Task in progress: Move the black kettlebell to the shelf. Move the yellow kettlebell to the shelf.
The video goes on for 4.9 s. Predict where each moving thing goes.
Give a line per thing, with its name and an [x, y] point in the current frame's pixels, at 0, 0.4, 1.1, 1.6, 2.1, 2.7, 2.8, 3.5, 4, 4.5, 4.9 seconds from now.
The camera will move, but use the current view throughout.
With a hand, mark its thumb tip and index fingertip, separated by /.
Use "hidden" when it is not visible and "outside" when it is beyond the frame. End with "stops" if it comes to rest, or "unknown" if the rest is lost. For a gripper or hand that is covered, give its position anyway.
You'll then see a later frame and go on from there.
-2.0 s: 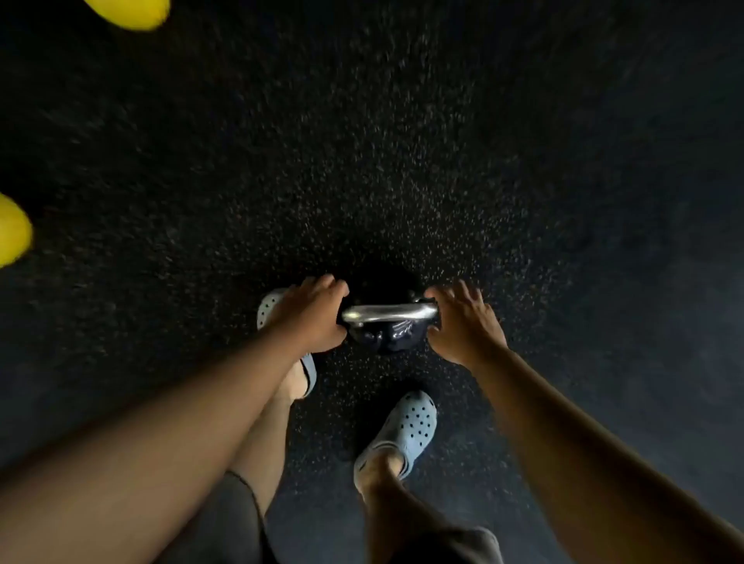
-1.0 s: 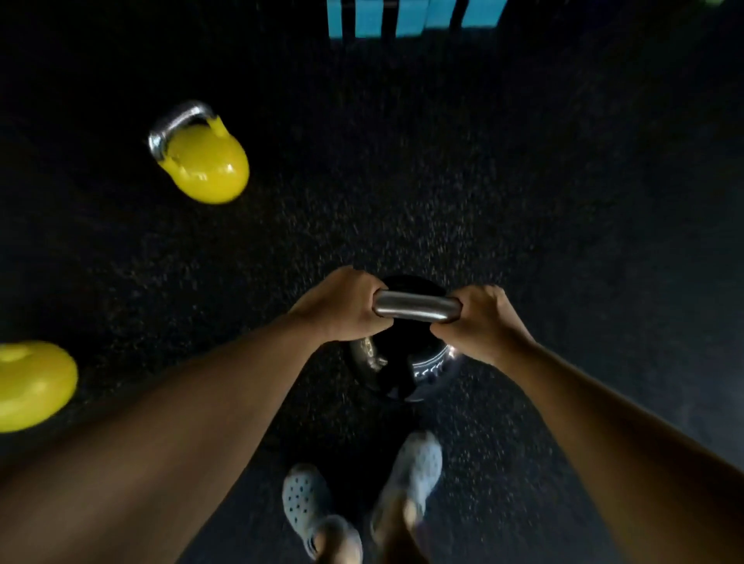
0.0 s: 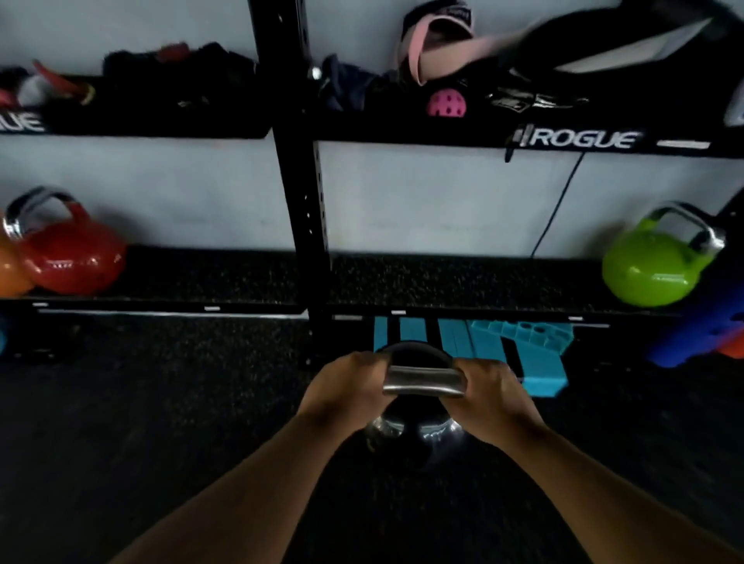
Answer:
black kettlebell: [415, 407] [417, 285] [407, 262] [407, 260] [406, 254] stops
yellow kettlebell: outside outside outside outside outside outside outside outside [163, 489] [178, 304] [208, 252]
left hand: [395, 380]/[391, 380] [403, 255]/[398, 243] [393, 228]/[390, 223] [391, 229]/[387, 210] [291, 280]/[293, 268] outside outside outside [101, 479]/[83, 485] [145, 281]/[138, 283] [190, 232]/[190, 231]
right hand: [442, 386]/[444, 387] [435, 255]/[429, 250] [423, 226]/[423, 222] [419, 222]/[421, 207] [332, 247]/[327, 239] [129, 538]/[129, 525] outside outside [156, 458]/[163, 451] [177, 275]/[192, 275] [216, 234]/[223, 235]

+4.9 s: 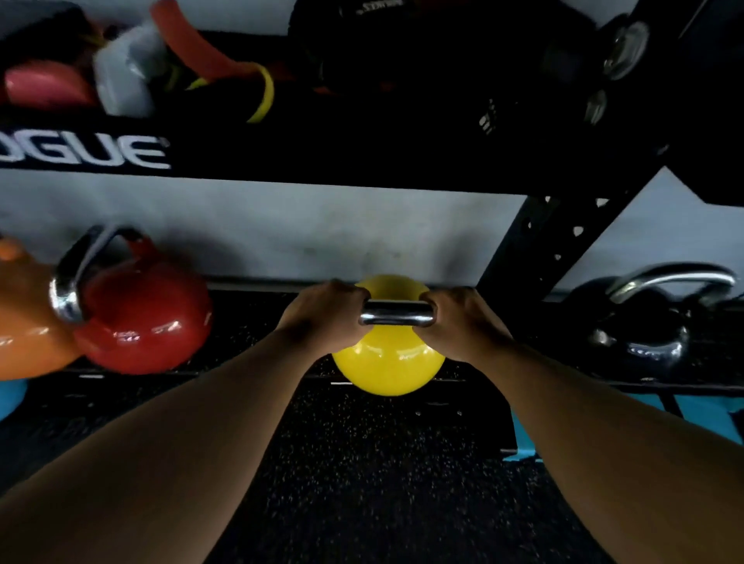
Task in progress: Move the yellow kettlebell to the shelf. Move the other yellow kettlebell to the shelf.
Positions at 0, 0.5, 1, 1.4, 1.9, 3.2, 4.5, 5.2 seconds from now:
yellow kettlebell: [388, 340] [390, 323] [388, 320] [391, 315] stops
yellow kettlebell: hidden hidden hidden hidden hidden outside [213, 399] [278, 331]
left hand: [372, 314]/[361, 307] [374, 271]/[372, 262] [368, 282]/[360, 249] [155, 401]/[158, 377] outside unknown
right hand: [419, 320]/[420, 317] [418, 271]/[422, 251] [408, 278]/[405, 239] [215, 332]/[211, 328] outside unknown

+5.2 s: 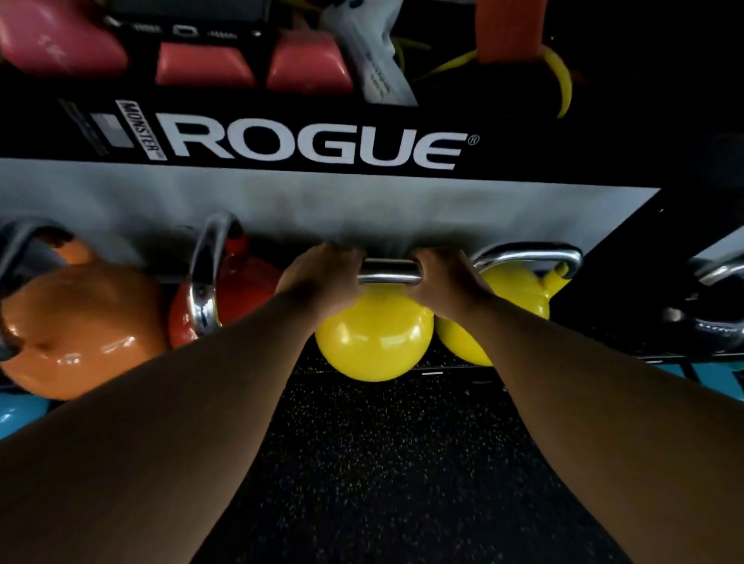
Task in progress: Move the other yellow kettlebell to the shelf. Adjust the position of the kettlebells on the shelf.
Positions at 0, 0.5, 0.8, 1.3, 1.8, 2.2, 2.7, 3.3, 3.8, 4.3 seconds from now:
left hand: [359, 278]/[359, 264] [365, 261]/[366, 250] [370, 270]/[374, 230] [500, 338]/[510, 315] outside outside outside outside/[739, 212] outside/[723, 217] outside/[725, 219]
right hand: [404, 284]/[411, 271] [407, 269]/[414, 249] [410, 275]/[418, 245] [615, 337]/[604, 324] outside outside outside outside outside outside

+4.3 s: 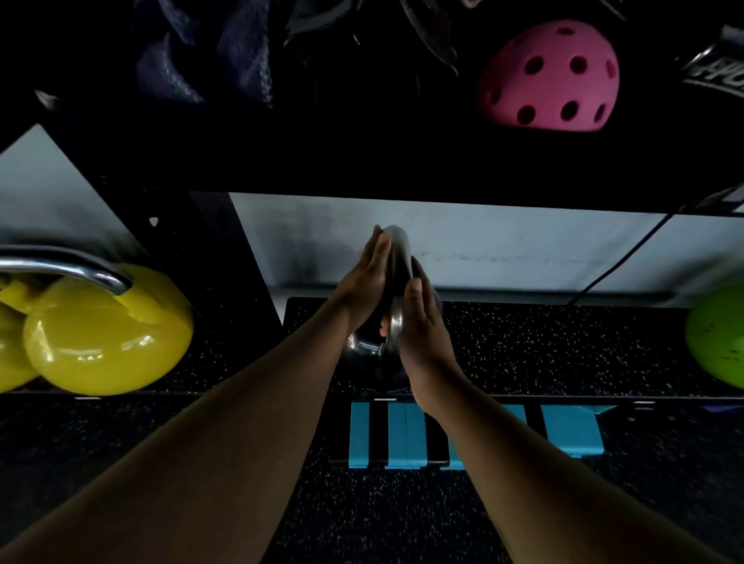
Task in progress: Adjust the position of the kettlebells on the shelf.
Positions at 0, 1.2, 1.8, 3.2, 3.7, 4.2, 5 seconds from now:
yellow kettlebell: [108, 328] [108, 328] [108, 328] [126, 329] [116, 330] [121, 325] [115, 327]
left hand: [384, 238]/[379, 223] [358, 298]/[366, 280] [225, 340]/[234, 335] [33, 247]/[53, 252] [46, 237]/[62, 215] [58, 232]/[83, 213] [51, 228]/[93, 216]
right hand: [419, 280]/[414, 255] [410, 276]/[423, 270] [331, 346]/[339, 328] [29, 257]/[70, 260] [49, 265]/[61, 255] [44, 264]/[70, 242] [27, 271]/[67, 246]

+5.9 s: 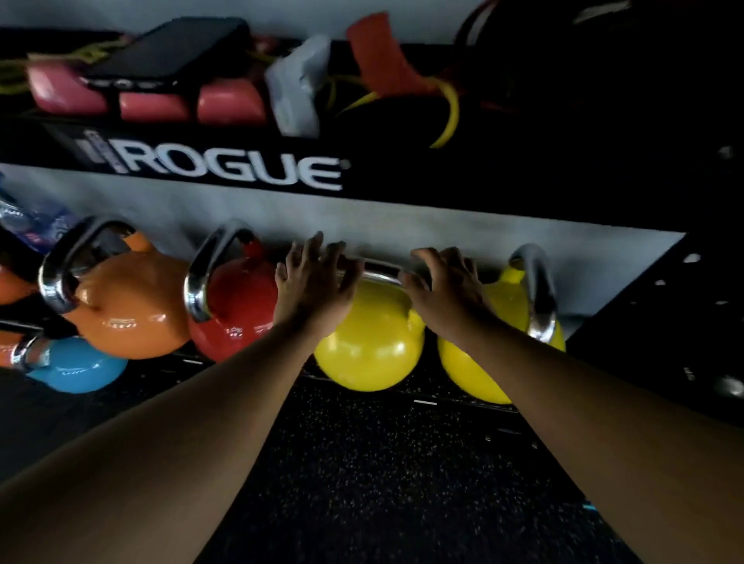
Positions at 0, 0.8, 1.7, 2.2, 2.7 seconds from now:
yellow kettlebell: [370, 330] [349, 321] [353, 316] stops
left hand: [357, 262]/[333, 241] [354, 241]/[350, 235] [358, 235]/[367, 230] [359, 233]/[370, 231] [360, 229]/[375, 236]
right hand: [398, 274]/[411, 257] [381, 275]/[367, 280] [362, 270]/[369, 251] stops

